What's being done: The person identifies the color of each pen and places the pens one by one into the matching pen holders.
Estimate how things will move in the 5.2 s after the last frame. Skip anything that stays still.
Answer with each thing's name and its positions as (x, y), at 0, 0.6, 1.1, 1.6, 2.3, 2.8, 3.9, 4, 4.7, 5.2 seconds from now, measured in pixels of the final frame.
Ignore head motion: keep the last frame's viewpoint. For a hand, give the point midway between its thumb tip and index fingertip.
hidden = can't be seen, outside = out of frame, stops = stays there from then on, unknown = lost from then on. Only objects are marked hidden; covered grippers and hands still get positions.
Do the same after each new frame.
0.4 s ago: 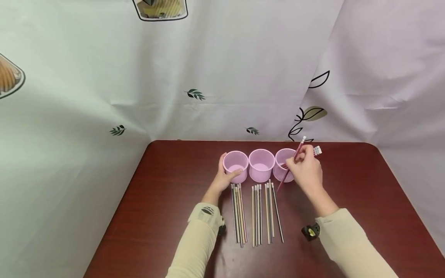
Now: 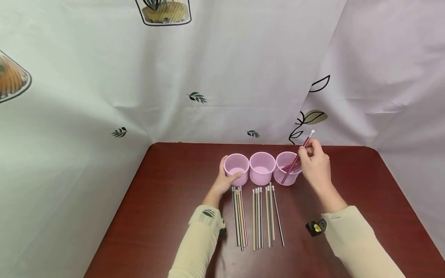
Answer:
red pencil: (298, 158) (305, 153) (305, 159) (305, 163) (302, 162) (302, 162) hidden hidden hidden hidden
red pencil: (244, 216) (244, 216) (244, 216) (244, 216) (244, 216) (244, 216) (247, 219) (247, 218) (267, 188) (275, 172)
right hand: (304, 147) (313, 147) (312, 155) (311, 162) (307, 166) (255, 195) (244, 206) (244, 204) (267, 178) (276, 163)

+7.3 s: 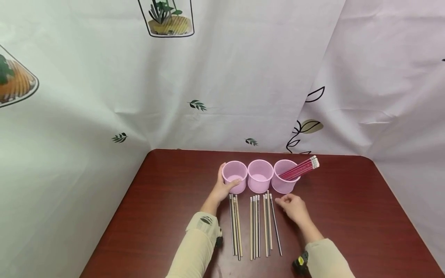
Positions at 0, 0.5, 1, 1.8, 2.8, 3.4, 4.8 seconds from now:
dark blue pencil: (276, 224) (276, 224) (275, 221) (271, 163) (270, 177) stops
right hand: (278, 203) (274, 212) (275, 207) (278, 158) (276, 174) (277, 177) (265, 213)

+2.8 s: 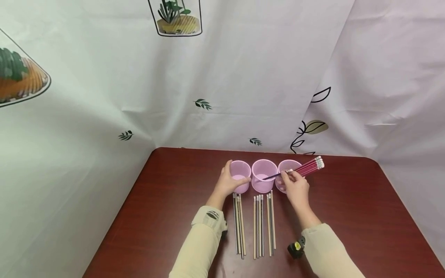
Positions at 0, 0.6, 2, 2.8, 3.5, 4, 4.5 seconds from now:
dark blue pencil: (271, 222) (271, 222) (270, 224) (271, 223) (276, 212) (282, 192) (287, 182)
right hand: (281, 174) (281, 177) (269, 212) (271, 209) (281, 198) (296, 185) (303, 178)

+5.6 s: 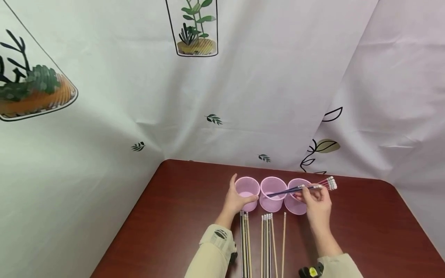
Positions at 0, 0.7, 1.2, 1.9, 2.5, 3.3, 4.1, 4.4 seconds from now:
dark blue pencil: (269, 246) (269, 246) (269, 246) (270, 245) (270, 244) (276, 237) (287, 195) (290, 190)
right hand: (306, 189) (294, 193) (292, 193) (270, 233) (268, 229) (274, 220) (290, 184) (301, 179)

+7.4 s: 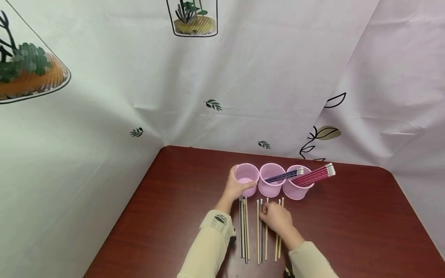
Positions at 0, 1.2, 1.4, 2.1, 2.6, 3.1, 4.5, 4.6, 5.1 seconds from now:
dark blue pencil: (261, 231) (264, 227) (265, 216) (278, 185) (289, 170) (294, 173) (285, 177) stops
right hand: (262, 218) (262, 212) (265, 201) (281, 176) (301, 165) (309, 168) (292, 178) (291, 178) (259, 201)

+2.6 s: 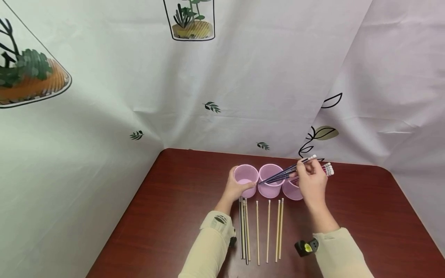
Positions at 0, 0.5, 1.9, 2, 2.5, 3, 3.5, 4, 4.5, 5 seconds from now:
dark blue pencil: (245, 232) (245, 232) (245, 232) (245, 232) (245, 232) (248, 232) (254, 232) (252, 232) (255, 228) (262, 216)
right hand: (299, 164) (307, 168) (291, 178) (290, 178) (259, 201) (244, 222) (249, 222) (250, 223) (254, 216) (261, 204)

